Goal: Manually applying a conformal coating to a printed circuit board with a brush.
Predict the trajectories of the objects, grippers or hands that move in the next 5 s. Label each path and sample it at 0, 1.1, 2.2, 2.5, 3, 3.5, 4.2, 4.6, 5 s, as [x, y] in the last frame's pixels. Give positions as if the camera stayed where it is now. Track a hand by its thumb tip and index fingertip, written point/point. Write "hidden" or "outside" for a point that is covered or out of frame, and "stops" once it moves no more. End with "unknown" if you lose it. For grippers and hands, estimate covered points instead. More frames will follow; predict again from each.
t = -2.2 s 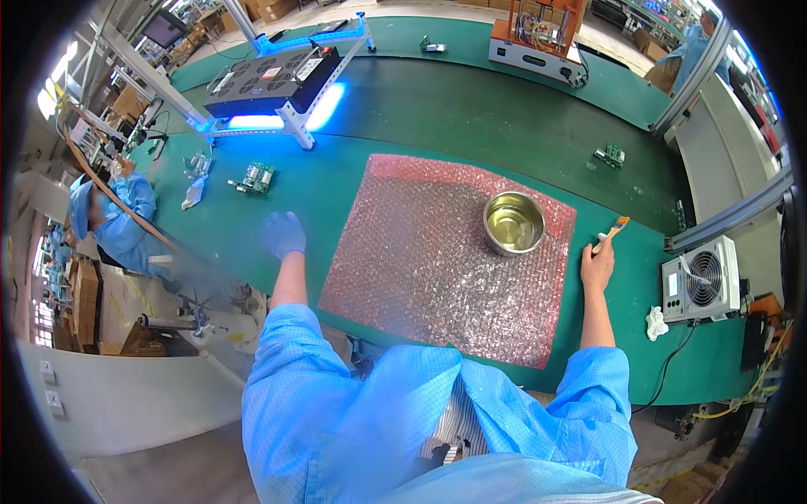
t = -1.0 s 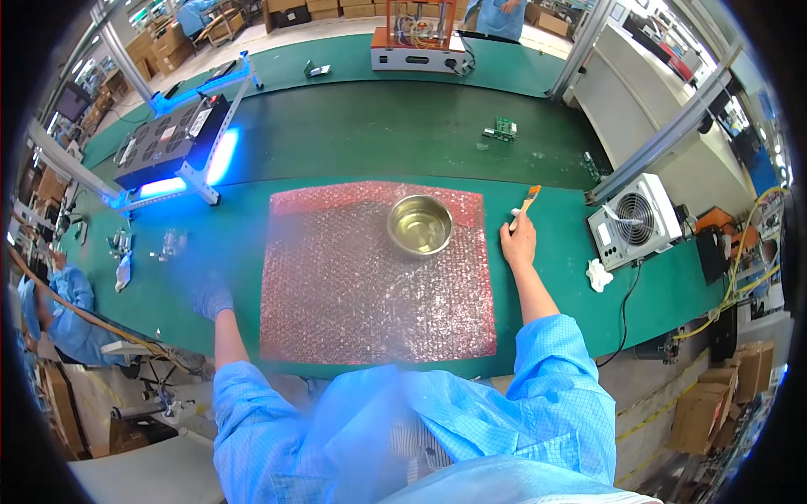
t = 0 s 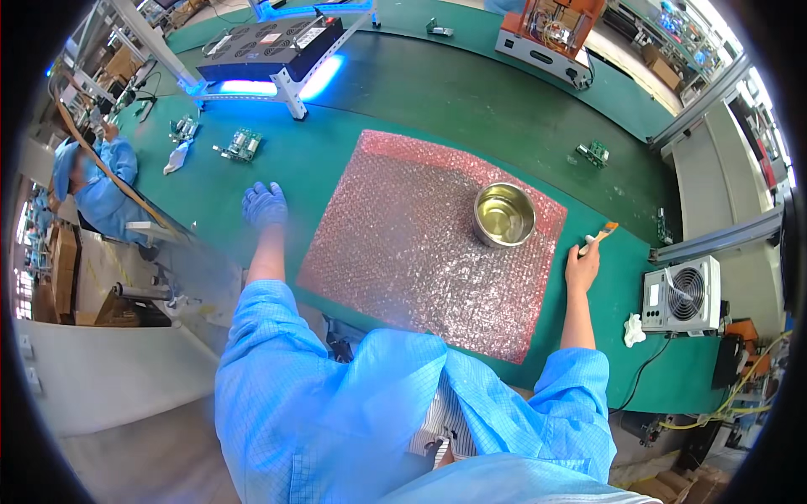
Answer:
wooden brush with orange bristles: [598, 238] [599, 238] [595, 235] [597, 238] [595, 231] [596, 232] [568, 227] [539, 234] [536, 233]
green printed circuit board: [595, 154] [595, 154] [595, 154] [595, 154] [628, 137] [528, 115] [409, 137] [412, 190] [419, 190]
left hand: [272, 184]/[255, 184] [275, 183]/[260, 184] [400, 103]/[391, 90] [509, 115]/[497, 104] [576, 151]/[569, 147] [456, 117]/[447, 114] [367, 150]/[372, 150] [386, 182]/[384, 187] [393, 185]/[389, 187]
right hand: [577, 246]/[589, 237] [581, 245]/[593, 236] [576, 248]/[586, 240] [576, 251]/[586, 242] [572, 250]/[584, 238] [572, 250]/[582, 239] [578, 236]/[572, 235] [555, 227]/[547, 230] [549, 223]/[542, 228]

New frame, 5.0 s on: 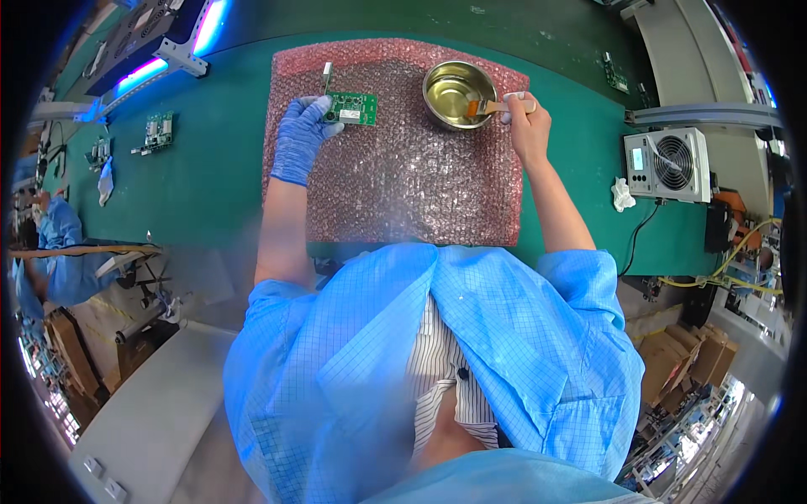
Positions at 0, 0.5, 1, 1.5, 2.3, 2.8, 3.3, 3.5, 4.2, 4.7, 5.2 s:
wooden brush with orange bristles: [501, 107] [517, 100] [522, 103] [531, 105] [516, 113] [501, 88] [470, 95] [470, 99] [454, 103] [452, 103] [474, 107]
green printed circuit board: [351, 107] [359, 106] [376, 99] [379, 103] [371, 101] [401, 97] [423, 114] [423, 113] [420, 101] stops
left hand: [324, 99]/[320, 102] [333, 95]/[331, 96] [351, 80]/[348, 80] [356, 83]/[352, 83] [347, 83]/[348, 83] [377, 67]/[384, 66] [413, 71]/[415, 74] [411, 72]/[412, 73] [407, 69]/[406, 67] [407, 71]/[406, 68] [399, 70]/[400, 65]
right hand: [513, 96]/[506, 101] [530, 86]/[525, 92] [538, 90]/[532, 98] [553, 100]/[542, 103] [539, 109]/[530, 113] [527, 95]/[519, 84] [490, 106]/[479, 93] [487, 107]/[481, 100] [469, 108]/[465, 100] [466, 104]/[463, 97] [488, 106]/[479, 103]

